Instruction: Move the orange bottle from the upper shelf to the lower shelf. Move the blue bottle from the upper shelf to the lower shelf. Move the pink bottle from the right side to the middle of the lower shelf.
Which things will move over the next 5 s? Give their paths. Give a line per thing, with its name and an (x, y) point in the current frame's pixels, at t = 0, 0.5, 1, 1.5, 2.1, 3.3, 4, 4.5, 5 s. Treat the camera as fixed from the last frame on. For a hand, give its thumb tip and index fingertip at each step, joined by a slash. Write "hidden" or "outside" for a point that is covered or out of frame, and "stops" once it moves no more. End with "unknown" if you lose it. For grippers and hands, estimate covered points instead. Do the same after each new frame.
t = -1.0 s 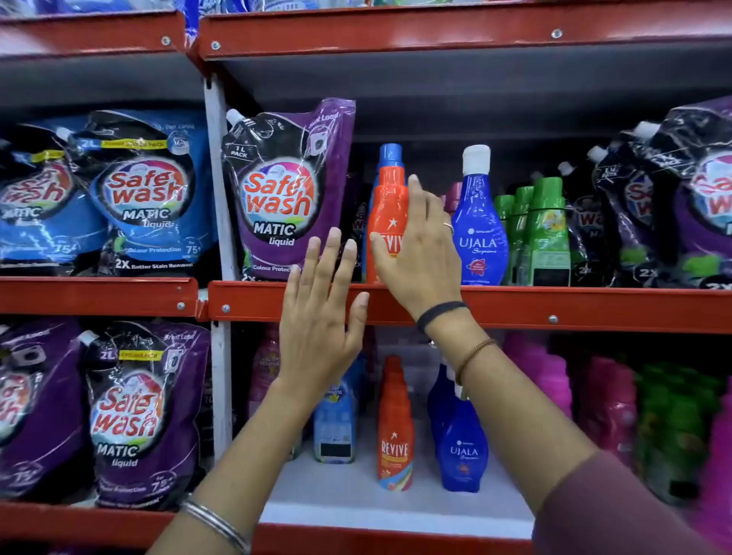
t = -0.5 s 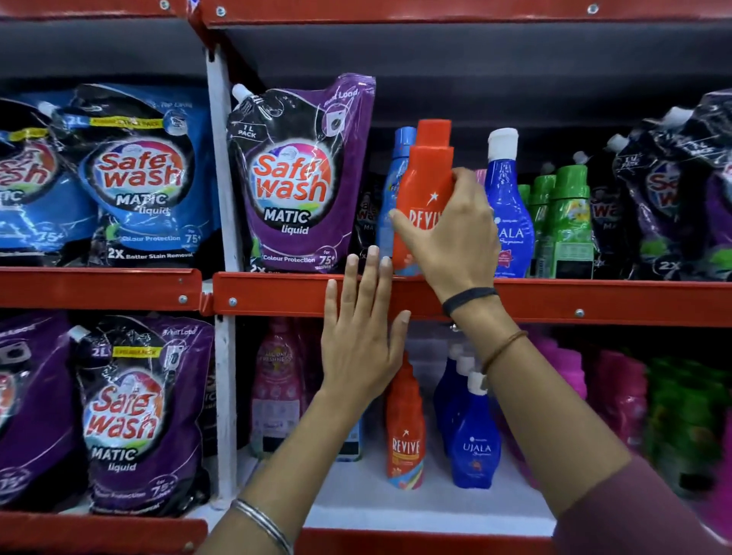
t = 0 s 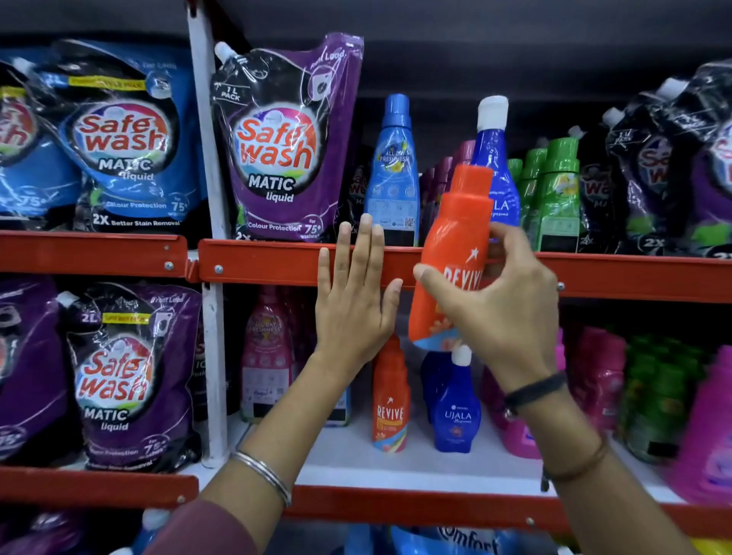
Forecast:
orange Revive bottle: (453, 259) (408, 397) (389, 421) (393, 427) stops
blue Ujala bottle with white cap: (495, 178) (495, 178) (495, 178) (495, 178) (487, 180) (487, 394) (471, 424) stops
left hand: (393, 276)/(371, 226) (395, 273)/(373, 225) (397, 271)/(375, 223) (395, 273)/(373, 226) (422, 269)/(402, 221) (423, 269)/(401, 220) (423, 268)/(401, 220) (509, 251)/(490, 197) (519, 260)/(502, 209)
right hand: (417, 262)/(477, 223) (383, 408)/(423, 379) (367, 432)/(406, 401) (406, 382)/(441, 367) (441, 214)/(514, 181) (451, 415)/(505, 382) (437, 444)/(490, 417) (583, 393)/(626, 387) (709, 371)/outside

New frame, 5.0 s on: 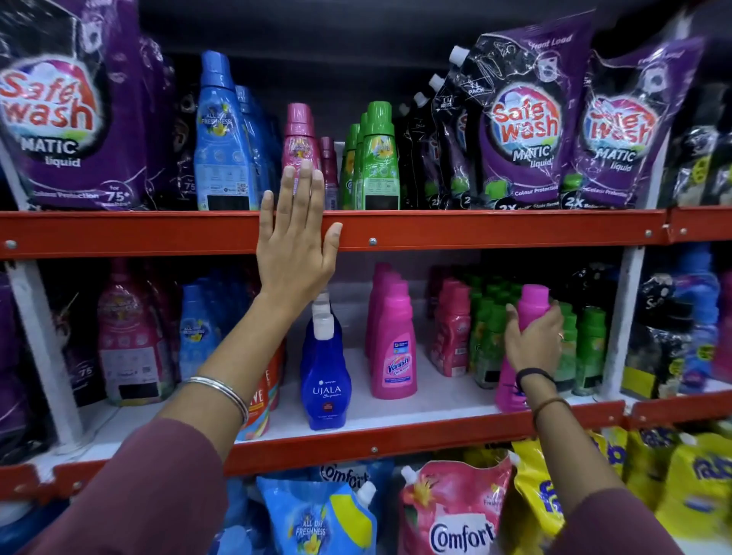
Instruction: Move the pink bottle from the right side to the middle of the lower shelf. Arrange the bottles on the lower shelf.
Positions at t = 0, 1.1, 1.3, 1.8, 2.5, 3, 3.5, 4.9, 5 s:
pink Vanish bottle: (525, 349) (404, 357) stops
left hand: (333, 220)/(312, 171) (313, 230)/(291, 181) (313, 229)/(292, 182) (333, 275)/(314, 230) (387, 371)/(386, 357) (378, 370)/(384, 355) (384, 367)/(386, 352) (268, 389)/(288, 364) (241, 395)/(255, 362)
right hand: (512, 307)/(554, 307) (386, 314)/(422, 307) (384, 314)/(421, 306) (429, 319)/(426, 334) (456, 361)/(429, 371) (447, 364)/(421, 372) (446, 363)/(423, 371) (364, 386)/(356, 375) (335, 400)/(327, 381)

